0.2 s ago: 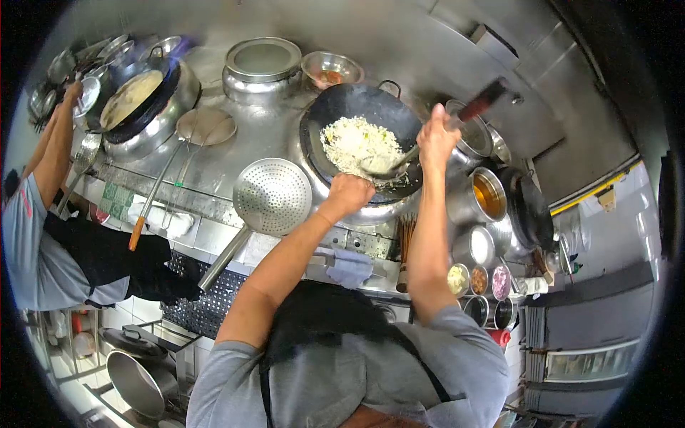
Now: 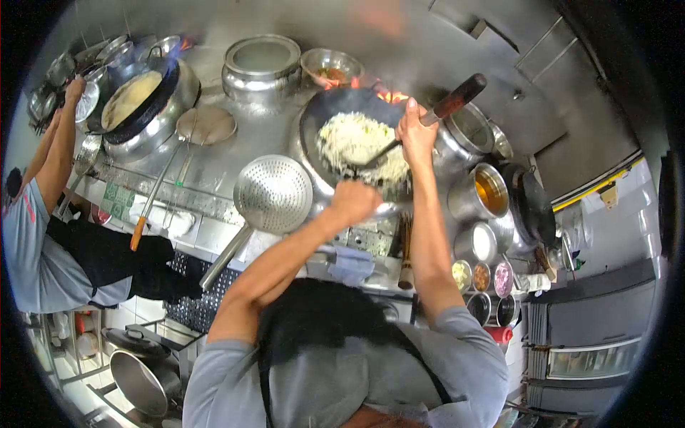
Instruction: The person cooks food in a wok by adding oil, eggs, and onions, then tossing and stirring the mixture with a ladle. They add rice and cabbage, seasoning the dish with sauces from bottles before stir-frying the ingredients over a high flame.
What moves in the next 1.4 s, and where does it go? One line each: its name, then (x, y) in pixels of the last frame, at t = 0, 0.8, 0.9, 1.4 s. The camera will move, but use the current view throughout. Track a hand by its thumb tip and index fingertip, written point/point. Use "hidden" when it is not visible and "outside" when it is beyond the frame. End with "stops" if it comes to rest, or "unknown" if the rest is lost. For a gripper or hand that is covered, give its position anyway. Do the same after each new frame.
metal ladle with wooden handle: (415, 127) (428, 127) (466, 126) (424, 124)
left hand: (377, 198)/(365, 205) (367, 216)/(357, 225) (370, 216)/(358, 225) (374, 188)/(365, 194)
right hand: (415, 97)/(413, 118) (428, 100)/(423, 115) (471, 93)/(460, 111) (430, 100)/(421, 117)

